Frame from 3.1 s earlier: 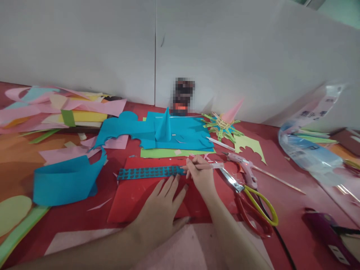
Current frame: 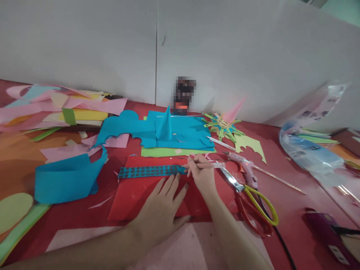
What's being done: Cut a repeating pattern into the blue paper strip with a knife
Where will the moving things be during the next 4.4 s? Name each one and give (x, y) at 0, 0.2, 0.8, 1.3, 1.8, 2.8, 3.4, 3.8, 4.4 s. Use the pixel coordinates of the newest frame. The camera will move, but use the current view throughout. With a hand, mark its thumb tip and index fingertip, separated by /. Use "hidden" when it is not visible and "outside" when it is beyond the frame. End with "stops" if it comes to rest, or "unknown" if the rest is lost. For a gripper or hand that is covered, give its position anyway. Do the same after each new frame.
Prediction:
right hand: (189, 157)/(194, 168) (188, 158)/(194, 168) (194, 155)/(198, 166) (189, 157)/(194, 168) (189, 157)/(193, 168) (190, 156)/(194, 167) (189, 157)/(193, 168) (199, 154)/(194, 164) (189, 157)/(193, 168)

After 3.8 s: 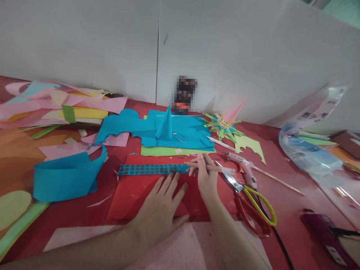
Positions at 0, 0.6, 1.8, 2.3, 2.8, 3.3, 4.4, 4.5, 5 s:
pink pen-shaped craft knife: (210, 167) (204, 165) stops
right hand: (199, 154)/(194, 164) (189, 157)/(192, 168) stops

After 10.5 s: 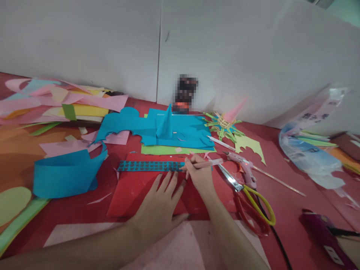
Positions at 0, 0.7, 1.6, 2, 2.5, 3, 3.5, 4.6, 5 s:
pink pen-shaped craft knife: (202, 165) (202, 165) (203, 164) (203, 164) (203, 164) (202, 165) (205, 164) (204, 164) (216, 165)
right hand: (186, 158)/(192, 169) (187, 158)/(193, 169) (187, 160)/(194, 170) (187, 157)/(193, 168) (187, 159)/(194, 170) (187, 158)/(193, 169) (189, 157)/(194, 168) (189, 158)/(194, 168) (201, 154)/(202, 166)

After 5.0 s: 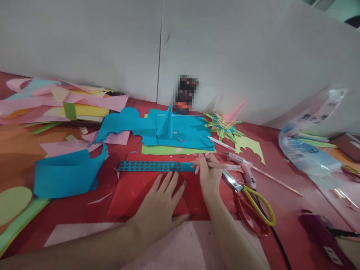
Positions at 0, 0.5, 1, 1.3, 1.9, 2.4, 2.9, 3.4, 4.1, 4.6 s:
pink pen-shaped craft knife: (216, 166) (219, 165) (218, 165) (208, 163) stops
left hand: (190, 212)/(185, 183) (187, 207)/(184, 181) (187, 205)/(183, 181) (187, 204)/(183, 181) (186, 204)/(187, 185) stops
right hand: (201, 154)/(202, 166) (206, 153)/(206, 163) (203, 153)/(204, 165) (192, 154)/(195, 165) stops

